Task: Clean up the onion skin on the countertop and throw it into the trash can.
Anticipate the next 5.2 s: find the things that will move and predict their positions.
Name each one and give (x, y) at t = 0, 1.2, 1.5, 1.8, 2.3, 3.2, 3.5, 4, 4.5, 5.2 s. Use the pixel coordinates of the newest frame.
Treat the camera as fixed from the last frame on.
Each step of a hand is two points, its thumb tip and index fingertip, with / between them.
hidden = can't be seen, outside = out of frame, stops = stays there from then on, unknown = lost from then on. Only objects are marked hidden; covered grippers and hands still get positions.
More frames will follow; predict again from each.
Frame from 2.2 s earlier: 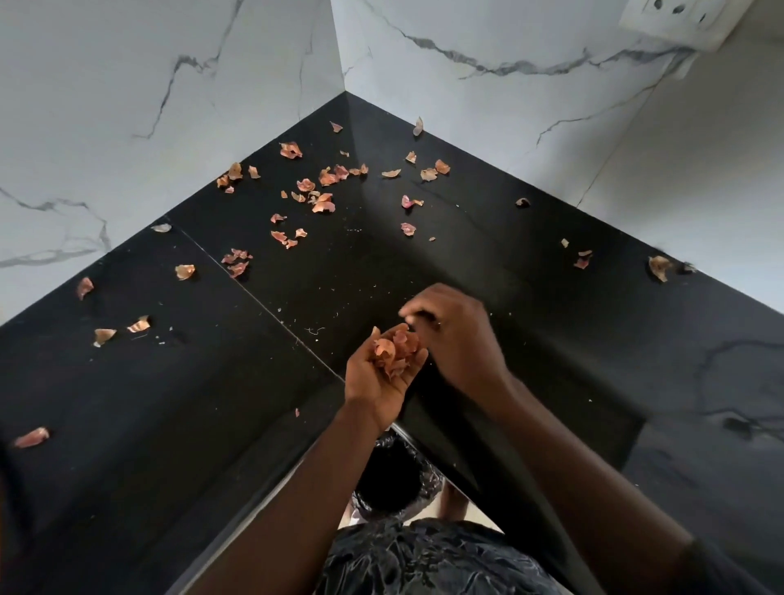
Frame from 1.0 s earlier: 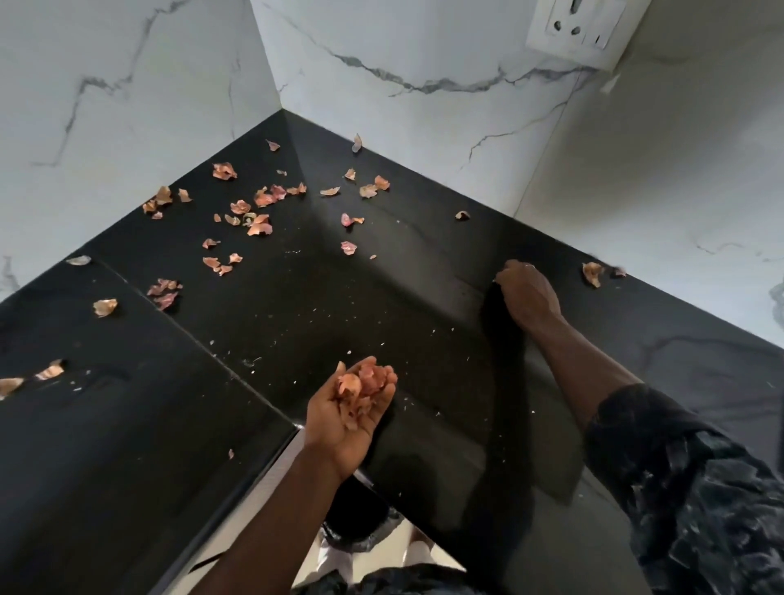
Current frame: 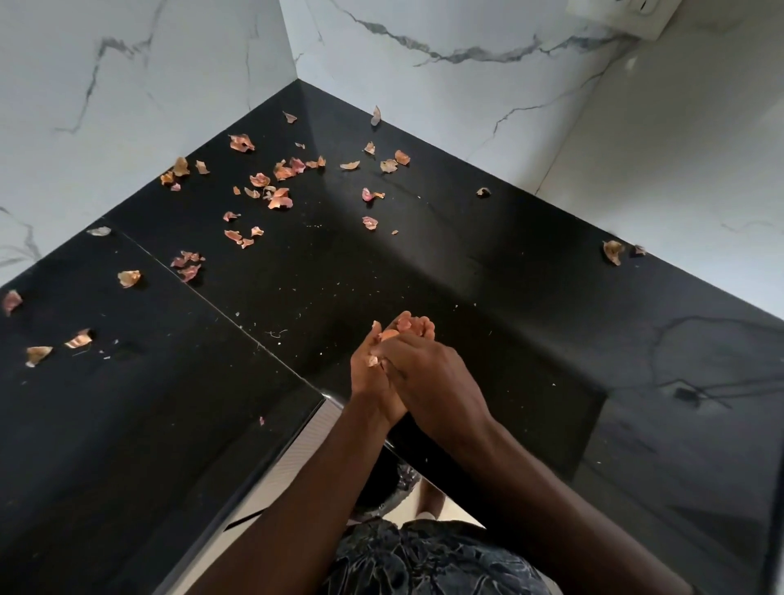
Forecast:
handful of onion skins: (402, 329) (410, 352) (420, 341) (394, 343) (347, 353) (231, 356) (239, 335) (233, 355) (197, 371) (161, 392)
curled brown onion skin: (614, 252) (608, 253) (555, 278) (459, 294) (336, 343) hidden hidden hidden hidden hidden
peach onion skin scraps: (239, 238) (239, 238) (239, 238) (239, 238) (239, 238) (239, 238) (239, 238) (239, 238) (239, 238) (243, 260)
left hand: (384, 328)/(416, 321) (400, 329)/(427, 328) (410, 318)/(437, 317) (379, 319)/(409, 317) (333, 328)/(365, 324) (207, 339)/(245, 327) (218, 319)/(251, 307) (219, 330)/(246, 319) (173, 355)/(202, 340) (135, 374)/(168, 359)
right hand: (389, 357)/(378, 347) (616, 261)/(613, 250) (567, 286)/(562, 290) (457, 300)/(448, 297) (353, 327)/(342, 326) (360, 233)/(355, 220) (363, 256)/(354, 264) (217, 326)/(202, 316) (238, 266)/(231, 249) (247, 261)/(240, 260)

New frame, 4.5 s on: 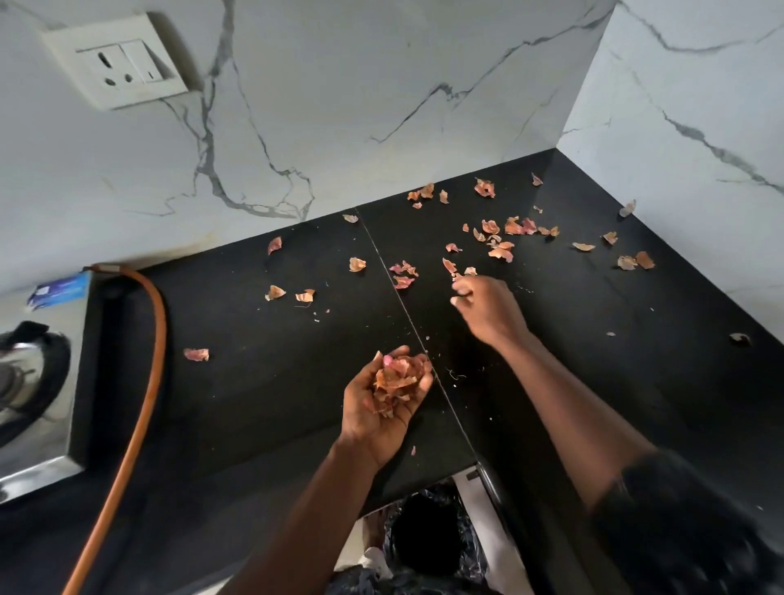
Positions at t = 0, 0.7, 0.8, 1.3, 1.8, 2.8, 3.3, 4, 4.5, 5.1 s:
handful of onion skins: (397, 382) (361, 382) (362, 380) (341, 379) (334, 364) (317, 370) (312, 383) (294, 378) (291, 388) (262, 402)
peach onion skin scraps: (451, 267) (446, 291) (442, 302) (336, 380) hidden hidden hidden hidden hidden hidden
purple onion skin clump: (403, 274) (403, 274) (403, 274) (403, 274) (403, 274) (443, 297) hidden hidden hidden hidden
left hand: (386, 357)/(413, 357) (350, 356)/(378, 358) (352, 354)/(379, 355) (349, 352)/(373, 345) (320, 346)/(347, 337) (303, 350)/(332, 343) (316, 350)/(338, 343) (276, 355)/(308, 350) (290, 353)/(319, 348) (243, 380)/(277, 371)
right hand: (456, 301)/(456, 283) (453, 295)/(447, 291) (445, 298)/(440, 290) (341, 368)/(333, 367) (369, 302)/(361, 292) (447, 296)/(444, 290) (299, 356)/(298, 353) (402, 325)/(393, 323) (276, 360)/(261, 332) (316, 303)/(293, 284)

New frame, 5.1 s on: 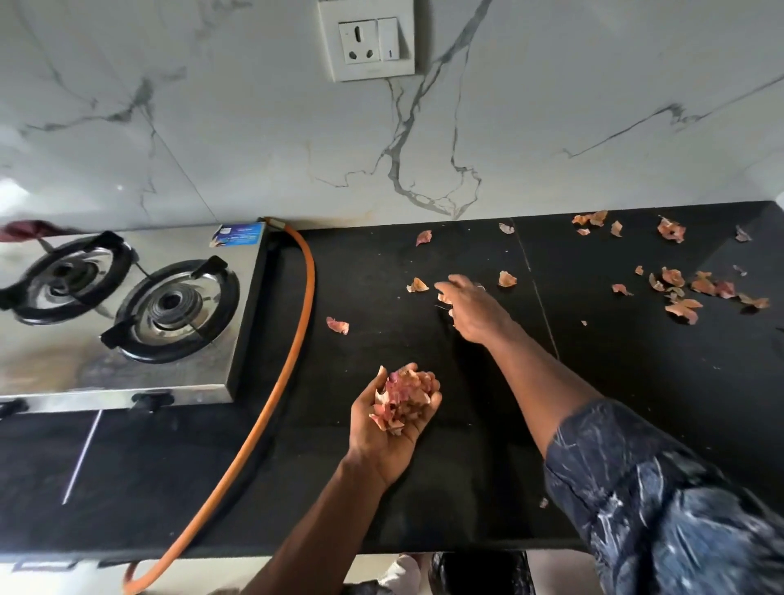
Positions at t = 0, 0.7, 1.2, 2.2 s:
handful of onion skins: (403, 397) (392, 387) (362, 399) (349, 398)
striped orange onion skin: (443, 298) (420, 340) hidden hidden
left hand: (392, 370)/(422, 371) (382, 359)/(410, 362) (351, 373)/(378, 371) (337, 374)/(365, 370)
right hand: (461, 309)/(442, 284) (425, 342)/(410, 331) (368, 315)/(358, 303) (419, 295)/(414, 295)

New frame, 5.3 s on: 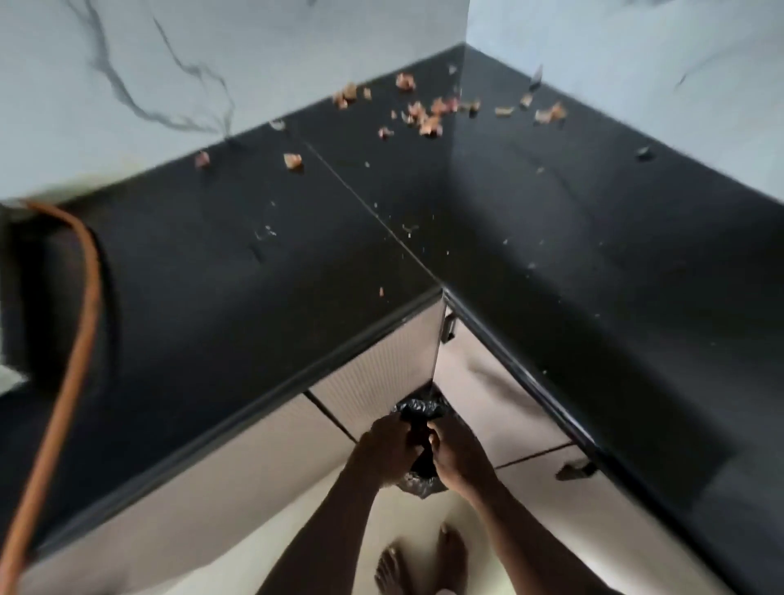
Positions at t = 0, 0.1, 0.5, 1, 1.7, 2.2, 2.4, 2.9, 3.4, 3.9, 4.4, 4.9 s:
round orange onion skin: (293, 161) (293, 161) (293, 161) (293, 161) (293, 161) (298, 156) (295, 157) (293, 188) (257, 199) (217, 212) (189, 210) (215, 200)
red onion skin: (202, 159) (202, 159) (202, 159) (202, 159) (202, 159) (202, 159) (202, 159) (202, 159) (202, 159) (202, 159) (211, 172) (268, 136)
left hand: (418, 439)/(408, 419) (414, 430)/(402, 398) (372, 374)/(360, 315) (346, 336)/(322, 281) (315, 233)/(282, 216) (258, 179)/(241, 184) (231, 141)/(244, 169) (215, 165)/(246, 175) (189, 171)/(223, 178) (180, 181)/(205, 170) (154, 178)/(176, 171) (179, 167)/(201, 163)

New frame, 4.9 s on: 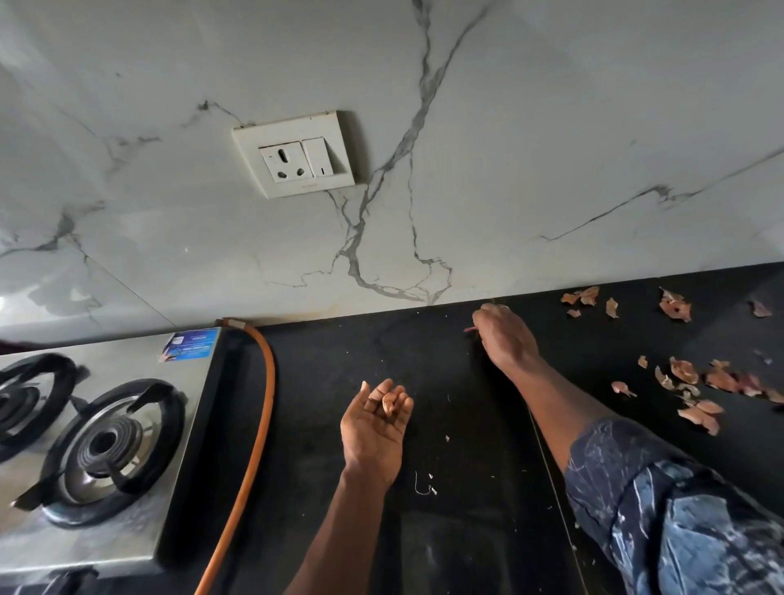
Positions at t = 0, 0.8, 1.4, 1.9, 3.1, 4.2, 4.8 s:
round orange onion skin: (391, 401) (437, 419) (457, 435) (485, 434) (507, 439) (516, 449) (515, 450)
red onion skin: (470, 329) (438, 420) hidden hidden hidden hidden hidden
small pink onion skin: (622, 388) (622, 388) (566, 410) (506, 434) hidden hidden hidden
large salmon onion skin: (701, 416) (701, 416) (701, 416) (701, 416) (701, 416) (688, 421) (525, 454)
left hand: (372, 385)/(394, 386) (433, 400)/(456, 403) (459, 416)/(483, 423) (481, 413)/(516, 425) (509, 415)/(539, 426) (515, 432)/(542, 435) (514, 431)/(541, 438)
right hand: (483, 329)/(482, 329) (541, 366)/(531, 356) (612, 410)/(606, 405) (517, 431)/(509, 423) (608, 426)/(599, 417) (698, 434)/(693, 426) (536, 454)/(528, 440)

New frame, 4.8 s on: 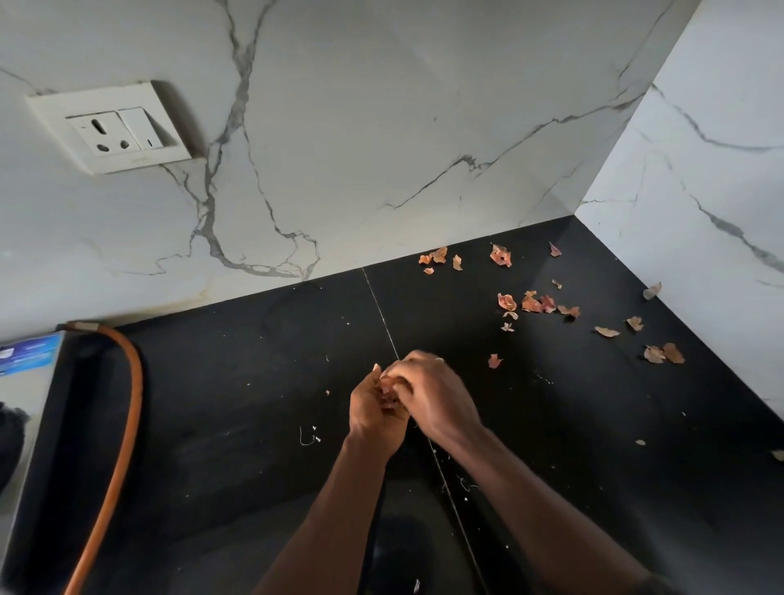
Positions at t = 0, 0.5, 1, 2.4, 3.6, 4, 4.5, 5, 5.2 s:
round orange onion skin: (388, 390) (388, 387) (389, 388) (392, 394) (397, 378) (395, 382) (398, 380) (403, 372) (404, 374)
curled orange-pink onion skin: (507, 302) (507, 302) (507, 302) (507, 302) (403, 367) hidden hidden hidden hidden
orange-brown onion skin: (532, 302) (532, 302) (532, 302) (532, 302) (532, 302) (532, 302) (532, 302) (516, 310) (506, 312)
left hand: (380, 370)/(404, 373) (377, 370)/(400, 371) (377, 373)/(401, 370) (387, 371)/(408, 370) (387, 358)/(408, 359) (389, 365)/(409, 364) (394, 366)/(417, 366) (395, 357)/(414, 357) (396, 358)/(415, 359)
right hand: (393, 381)/(387, 371) (482, 358)/(485, 338) (411, 376)/(404, 368) (399, 379)/(392, 379) (481, 352)/(479, 351) (407, 364)/(399, 355) (404, 353)/(402, 352) (512, 335)/(508, 326) (490, 339)/(487, 331)

